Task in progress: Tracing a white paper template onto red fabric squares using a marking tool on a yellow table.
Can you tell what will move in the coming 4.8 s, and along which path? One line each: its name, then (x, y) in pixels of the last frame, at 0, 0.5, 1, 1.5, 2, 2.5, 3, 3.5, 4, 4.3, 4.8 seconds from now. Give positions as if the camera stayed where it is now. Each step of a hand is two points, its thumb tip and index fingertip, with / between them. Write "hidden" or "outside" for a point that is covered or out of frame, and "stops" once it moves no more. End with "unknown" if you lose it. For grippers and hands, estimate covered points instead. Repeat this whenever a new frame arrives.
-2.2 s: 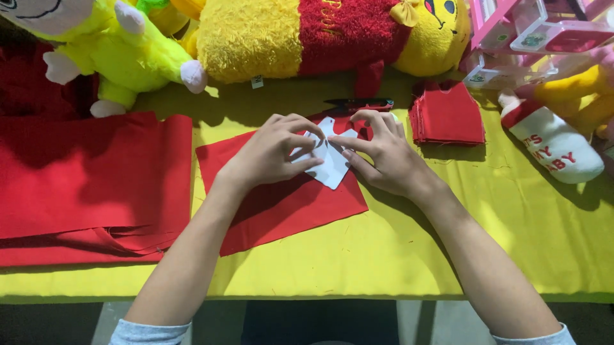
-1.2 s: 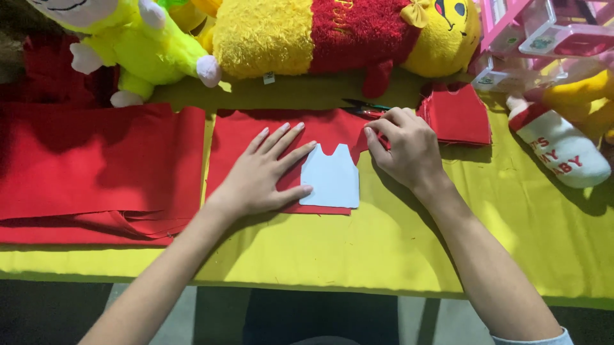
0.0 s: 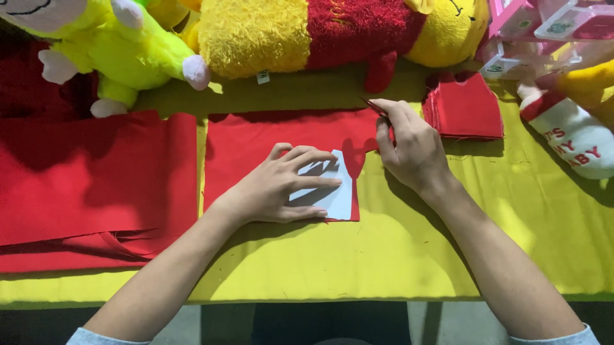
red and green thread snips: (380, 111) (368, 128) (378, 131) (378, 131) (381, 133) (388, 139) (378, 134) stops
round yellow tailor's chalk: hidden hidden (414, 122) hidden hidden hidden hidden (361, 145) (363, 152) (362, 161) (360, 167)
left hand: (326, 216)/(338, 187) (333, 216)/(345, 184) (321, 161)/(324, 125) (317, 159)/(312, 124) (330, 189)/(319, 128) (329, 188)/(319, 128) (329, 188)/(319, 128) (331, 180)/(319, 121) (345, 239)/(351, 186) stops
right hand: (382, 120)/(371, 103) (366, 137)/(364, 113) (404, 105)/(406, 76) (394, 123)/(397, 95) (402, 140)/(396, 109) (407, 150)/(405, 114) (414, 127)/(414, 118) (359, 146)/(363, 138) (361, 154)/(356, 143) (359, 160)/(355, 157) (358, 163)/(353, 162)

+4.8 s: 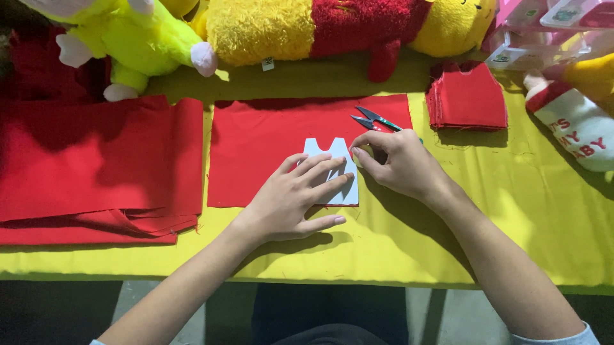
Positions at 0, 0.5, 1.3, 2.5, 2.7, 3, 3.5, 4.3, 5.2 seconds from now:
round yellow tailor's chalk: (361, 156) (356, 154) (353, 128) (346, 127) (346, 129) (346, 133) (345, 132) (336, 122) (328, 136)
right hand: (359, 152)/(354, 151) (354, 150)/(347, 145) (352, 118)/(345, 113) (352, 120)/(345, 116) (349, 121)/(344, 118) (349, 126)/(343, 122) (348, 128)/(342, 121) (341, 118)/(334, 115) (333, 142)/(323, 141)

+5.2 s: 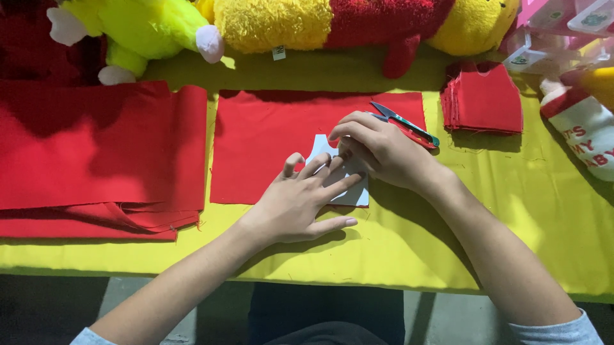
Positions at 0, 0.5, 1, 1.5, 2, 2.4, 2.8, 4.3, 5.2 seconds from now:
round yellow tailor's chalk: (341, 135) (336, 142) (334, 142) (327, 128) (325, 123) (325, 128) (313, 127) (323, 126) (321, 132)
left hand: (354, 224)/(356, 178) (355, 225)/(359, 178) (356, 224)/(357, 179) (358, 226)/(347, 187) (355, 224)/(359, 176) (356, 223)/(359, 177) (360, 225)/(352, 183) (359, 225)/(358, 178) (316, 183)/(305, 119)
right hand: (345, 142)/(335, 139) (340, 141)/(332, 133) (335, 134)/(330, 134) (324, 121)/(328, 124) (338, 126)/(323, 110) (332, 127)/(318, 118) (317, 127)/(309, 121) (329, 122)/(323, 114) (325, 132)/(318, 118)

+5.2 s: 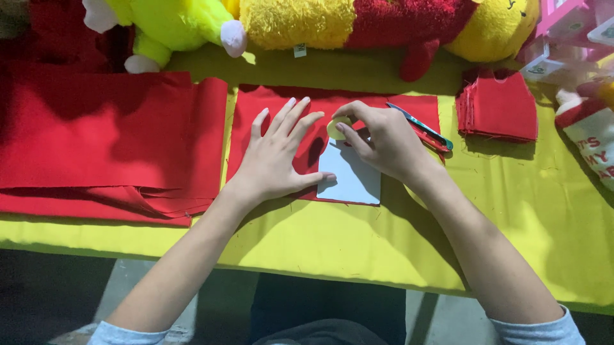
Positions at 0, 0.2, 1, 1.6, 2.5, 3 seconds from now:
round yellow tailor's chalk: (338, 128) (335, 123) (325, 140) (318, 152) hidden hidden
right hand: (341, 129)/(336, 115) (338, 125)/(328, 111) (333, 142)/(327, 143) (324, 151)/(317, 152) (329, 153)/(321, 153) (322, 166)/(321, 168)

